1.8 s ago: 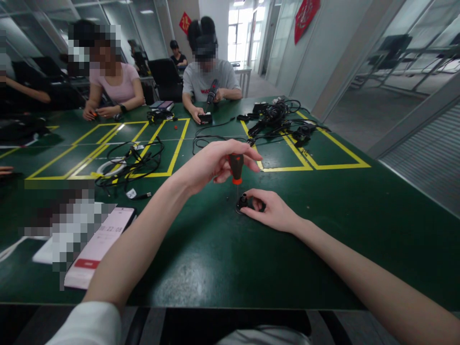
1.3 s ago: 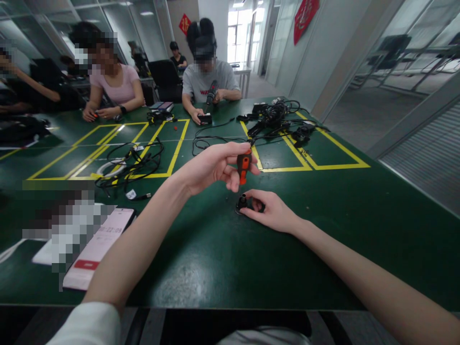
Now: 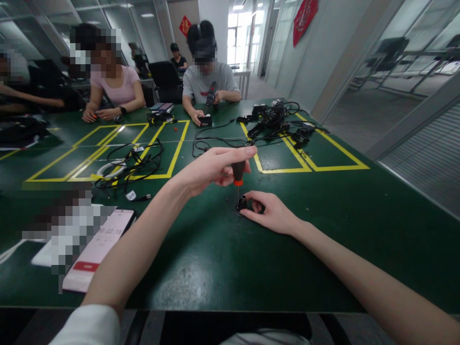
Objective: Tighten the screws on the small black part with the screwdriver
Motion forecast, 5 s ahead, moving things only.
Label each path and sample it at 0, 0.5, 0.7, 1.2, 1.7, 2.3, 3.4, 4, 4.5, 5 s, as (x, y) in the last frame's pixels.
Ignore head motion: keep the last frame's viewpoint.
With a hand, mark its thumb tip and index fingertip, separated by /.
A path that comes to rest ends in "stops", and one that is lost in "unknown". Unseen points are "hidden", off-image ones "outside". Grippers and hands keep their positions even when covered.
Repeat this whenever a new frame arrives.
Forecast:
left hand: (264, 151)/(248, 173) (259, 148)/(252, 166) (263, 154)/(253, 170) (258, 148)/(250, 164) (254, 145)/(248, 171) (254, 151)/(249, 172) (252, 149)/(250, 168) (250, 144)/(248, 174) (256, 154)/(250, 171) (252, 147)/(248, 167)

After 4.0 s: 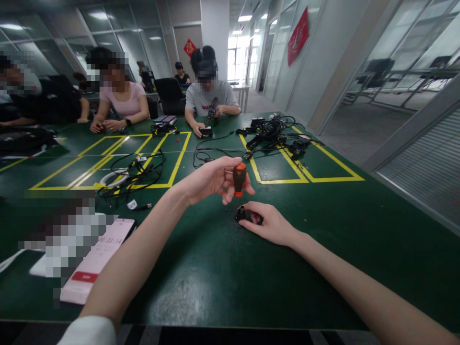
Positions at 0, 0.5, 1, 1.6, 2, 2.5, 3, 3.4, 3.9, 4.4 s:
left hand: (247, 158)/(247, 185) (253, 167)/(248, 182) (250, 161)/(247, 179) (247, 155)/(246, 181) (254, 166)/(254, 182) (253, 168)/(252, 181) (249, 162)/(248, 184) (250, 159)/(249, 184) (253, 167)/(250, 183) (249, 162)/(248, 178)

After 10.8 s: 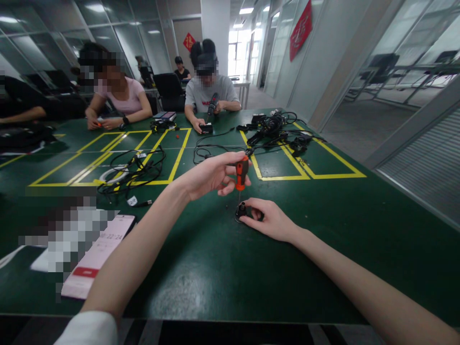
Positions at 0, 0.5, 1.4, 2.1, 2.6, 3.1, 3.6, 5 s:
orange and black screwdriver: (241, 178) (241, 177) (242, 179) (240, 179) (240, 172) (244, 175) (244, 182) (250, 185)
left hand: (249, 153)/(250, 170) (245, 151)/(247, 177) (251, 157)/(249, 176) (258, 179)/(240, 187) (262, 174)/(234, 182) (273, 176)/(238, 186) (239, 204)/(240, 203) (222, 213)/(223, 217)
right hand: (240, 218)/(240, 213) (240, 218)/(240, 213) (240, 218)/(239, 212) (241, 218)/(242, 214) (243, 205)/(244, 197) (236, 198)/(245, 201) (235, 200)/(240, 201) (240, 200)/(232, 192)

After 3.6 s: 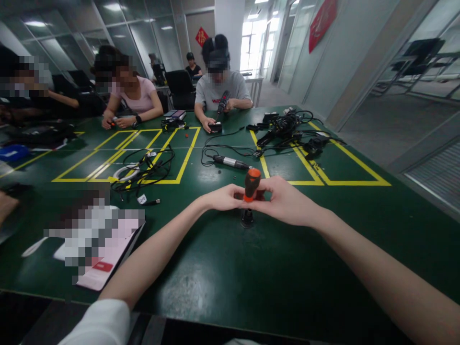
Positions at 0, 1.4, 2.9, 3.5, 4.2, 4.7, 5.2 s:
orange and black screwdriver: (251, 188) (257, 191) (252, 191) (253, 188) (255, 190) (263, 192) (260, 193)
small black part: (247, 217) (247, 217) (234, 218) stops
left hand: (245, 208)/(247, 207) (228, 215)/(228, 219) (240, 225)/(242, 217) (243, 225)/(242, 216) (242, 225)/(242, 216) (243, 226)/(240, 217) (243, 227)/(238, 218)
right hand: (241, 206)/(246, 207) (246, 206)/(238, 197) (239, 211)/(243, 203) (243, 210)/(238, 195) (246, 208)/(237, 193) (243, 204)/(241, 204) (246, 209)/(242, 204)

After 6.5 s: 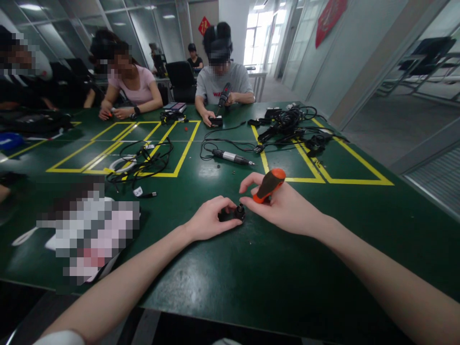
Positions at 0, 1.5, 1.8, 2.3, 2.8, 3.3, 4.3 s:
orange and black screwdriver: (264, 190) (261, 192) (261, 191) (258, 189) (260, 189) (267, 193) (253, 187)

